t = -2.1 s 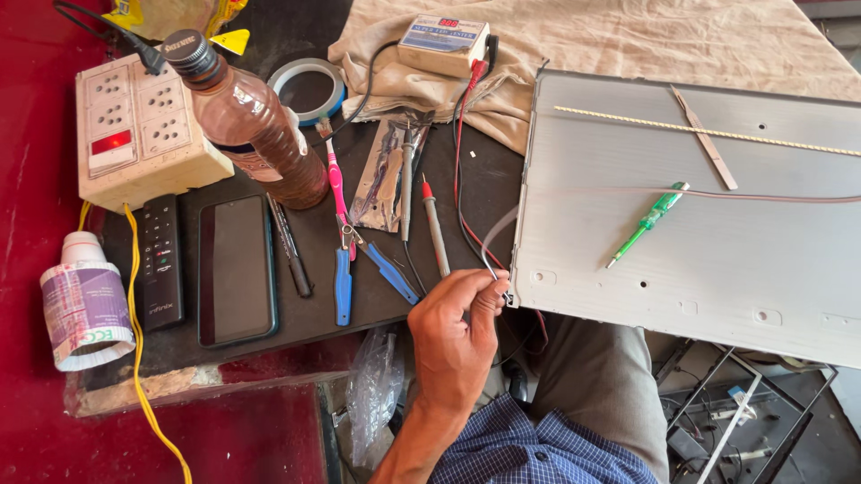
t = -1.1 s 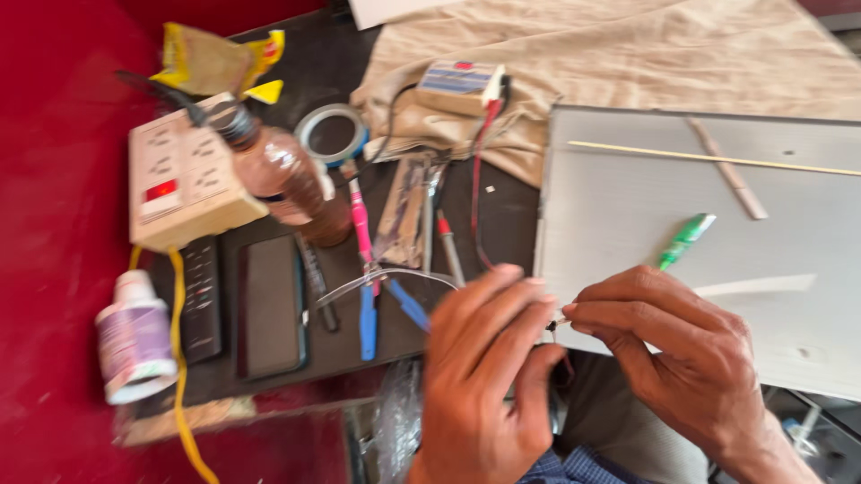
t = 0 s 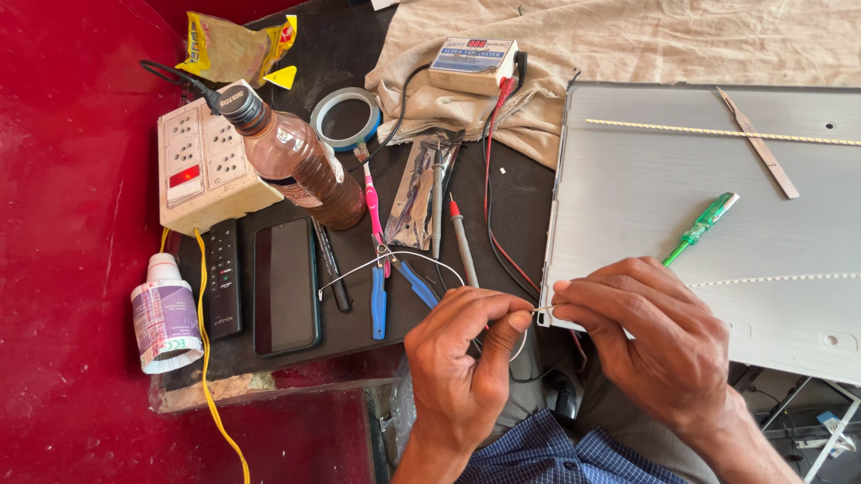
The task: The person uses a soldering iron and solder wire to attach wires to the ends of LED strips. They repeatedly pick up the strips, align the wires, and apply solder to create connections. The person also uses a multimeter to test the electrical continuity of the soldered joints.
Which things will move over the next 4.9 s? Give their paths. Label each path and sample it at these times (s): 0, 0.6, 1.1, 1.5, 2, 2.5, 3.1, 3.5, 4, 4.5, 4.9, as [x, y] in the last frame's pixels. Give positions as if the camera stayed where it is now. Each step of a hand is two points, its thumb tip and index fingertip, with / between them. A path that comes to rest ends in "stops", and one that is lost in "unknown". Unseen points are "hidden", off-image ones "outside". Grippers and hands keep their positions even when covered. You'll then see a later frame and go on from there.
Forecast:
thin LED strip with wired end: [720, 282] [723, 275] [723, 279] [710, 270] [644, 231] [632, 218] [629, 224] [616, 206] [602, 212] [580, 221] [578, 237]
white flat connector wire: [444, 266] [444, 277] [435, 289] [417, 302] [402, 279] [404, 283] [405, 280] [400, 283] [393, 282] [421, 366] [423, 361]
left hand: [528, 309]/[520, 307] [515, 306]/[517, 332] [506, 302]/[503, 325] [529, 339]/[509, 315] [490, 325]/[493, 315] [485, 340]/[494, 323] [480, 348]/[484, 340] [479, 362]/[478, 349] [467, 360]/[471, 353] stops
right hand: [559, 304]/[571, 285] [554, 320]/[551, 292] [549, 323]/[543, 294] [557, 319]/[545, 305] [564, 304]/[591, 301] [531, 305]/[511, 305] [517, 320]/[503, 309] [503, 331]/[496, 312] [496, 333]/[487, 320] [506, 319]/[486, 314] [508, 320]/[487, 315]

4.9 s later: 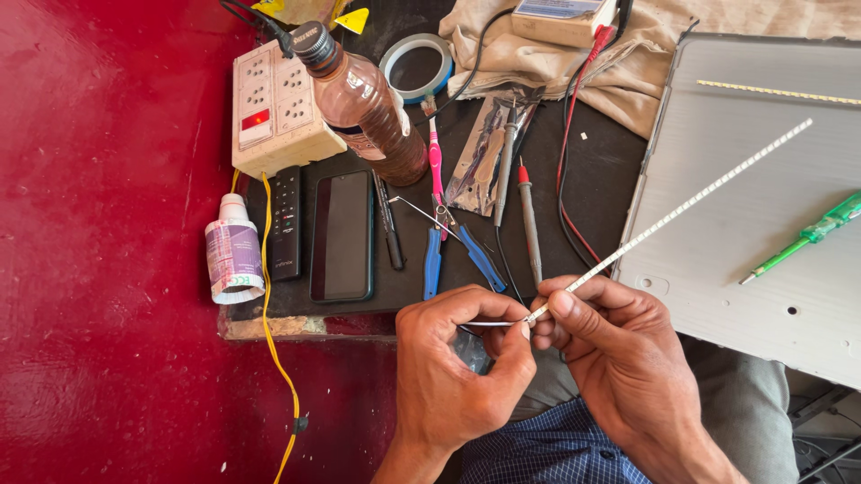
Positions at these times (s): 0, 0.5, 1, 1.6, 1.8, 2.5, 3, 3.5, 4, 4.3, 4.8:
thin LED strip with wired end: [670, 218] [693, 223] [684, 228] [659, 236] [667, 237] [686, 239] [697, 239] outside outside [829, 89] [751, 124]
white flat connector wire: [474, 324] [469, 316] [466, 316] [467, 317] [469, 316] [464, 314] [461, 316] [502, 296] [484, 249] [490, 246] [507, 254]
left hand: [524, 327]/[526, 324] [517, 320]/[520, 320] [518, 319]/[521, 319] [520, 318]/[526, 316] [521, 319]/[526, 315] [518, 317]/[521, 315] [507, 319]/[511, 314] [515, 307]/[506, 267] [470, 261]/[472, 244] [474, 258]/[476, 237] [498, 263]/[497, 247]
right hand: [569, 298]/[547, 290] [561, 301]/[543, 290] [559, 300]/[539, 288] [567, 296]/[540, 289] [571, 296]/[541, 287] [579, 303]/[543, 287] [571, 307]/[535, 293] [712, 259]/[683, 242] [665, 206]/[660, 224] [644, 211]/[655, 236] [658, 226]/[646, 204]

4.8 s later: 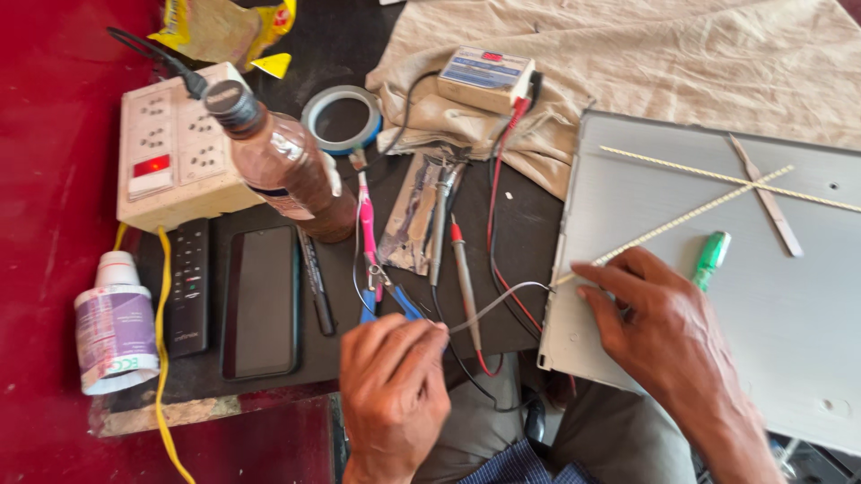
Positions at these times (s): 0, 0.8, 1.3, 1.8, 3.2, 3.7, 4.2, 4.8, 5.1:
thin LED strip with wired end: [677, 222] [700, 222] stops
white flat connector wire: [451, 331] [597, 389] stops
red-tipped grey test probe: [465, 285] [460, 291] [573, 238] [783, 260] [639, 273] [711, 359] [685, 439] [401, 353] [568, 371]
black-tipped grey test probe: [439, 227] [439, 227] [439, 227] [459, 250] [529, 359] [587, 412] outside [801, 417] [773, 412]
left hand: [442, 343]/[441, 328] [444, 288]/[435, 261] [442, 294]/[462, 263] [433, 274]/[460, 265] [523, 376]/[518, 348] [581, 420]/[582, 401] outside/[685, 468] [484, 357]/[488, 315] [617, 368]/[611, 329]
right hand: [590, 293]/[577, 270] [486, 362]/[491, 351] [595, 288]/[572, 249] [753, 271]/[785, 274] [637, 304]/[627, 280] [669, 365]/[678, 350] [651, 474]/[654, 431] [744, 412]/[757, 406] [734, 380]/[723, 356]

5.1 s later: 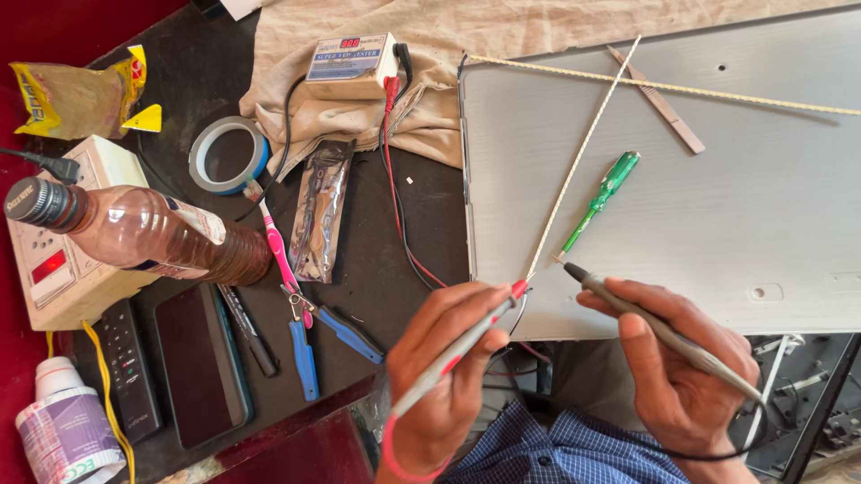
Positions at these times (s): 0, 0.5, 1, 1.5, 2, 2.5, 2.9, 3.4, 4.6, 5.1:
red-tipped grey test probe: [460, 347] [450, 288] [480, 253] [480, 252] [481, 254] [484, 257] [486, 259] stops
black-tipped grey test probe: [659, 329] [641, 334] [644, 332] [640, 332] [631, 333] [626, 335] [624, 338] stops
left hand: [505, 330]/[498, 292] [498, 284]/[500, 255] [521, 279]/[517, 259] [511, 274]/[526, 251] [512, 276]/[530, 250] [513, 280]/[529, 251] [517, 285]/[527, 256] stops
right hand: [632, 305]/[620, 283] [606, 315]/[588, 295] [612, 316]/[592, 295] [605, 317]/[588, 297] [596, 315]/[579, 299] [592, 317]/[578, 299] [588, 320]/[577, 298] [583, 325]/[570, 299] stops

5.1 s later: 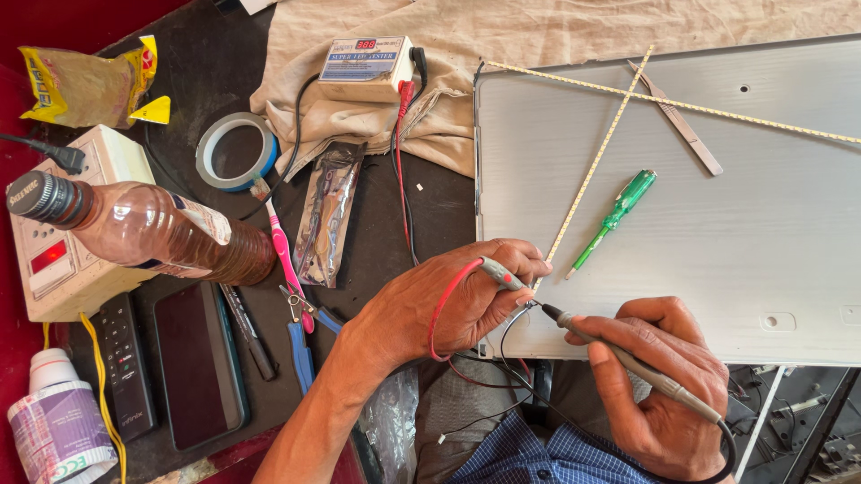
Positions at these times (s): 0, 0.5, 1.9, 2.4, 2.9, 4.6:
red-tipped grey test probe: [503, 276] [505, 275] [509, 291] [510, 289] [508, 289] [467, 364]
black-tipped grey test probe: [630, 362] [630, 361] [605, 360] [612, 360] [619, 361] hidden
left hand: [533, 302]/[542, 266] [533, 300]/[541, 268] [535, 307]/[541, 289] [538, 307]/[537, 292] [535, 308]/[537, 290] [504, 329]/[497, 316]
right hand: [592, 343]/[582, 318] [594, 343]/[583, 315] [582, 341]/[579, 326] [587, 341]/[582, 324] [598, 335]/[592, 320] outside

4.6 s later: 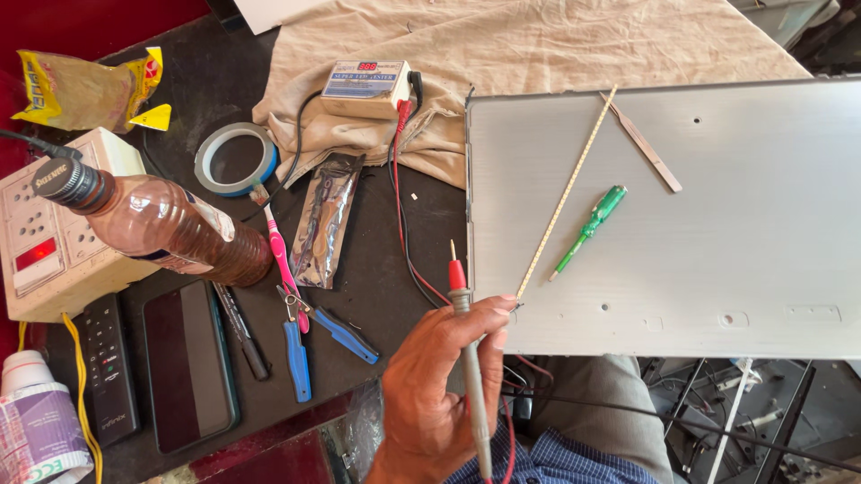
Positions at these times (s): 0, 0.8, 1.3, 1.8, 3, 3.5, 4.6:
thin LED strip: hidden [733, 239] [711, 249] [537, 298] [743, 249] [743, 261] [738, 262]
red-tipped grey test probe: [470, 356] [518, 382] [440, 367] [414, 327] [407, 224] stops
black-tipped grey test probe: hidden [708, 314] [688, 347] [679, 302] outside [856, 211] [836, 257]
left hand: [501, 326]/[497, 311] [573, 365]/[554, 342] [493, 330]/[465, 318] [473, 295]/[448, 302] [575, 322]/[577, 276] [598, 337]/[592, 309] [593, 342]/[579, 322]
right hand: [847, 265]/outside [669, 294]/[688, 272] [669, 316]/[656, 310] [635, 315]/[643, 268] outside outside [817, 230]/[829, 224]

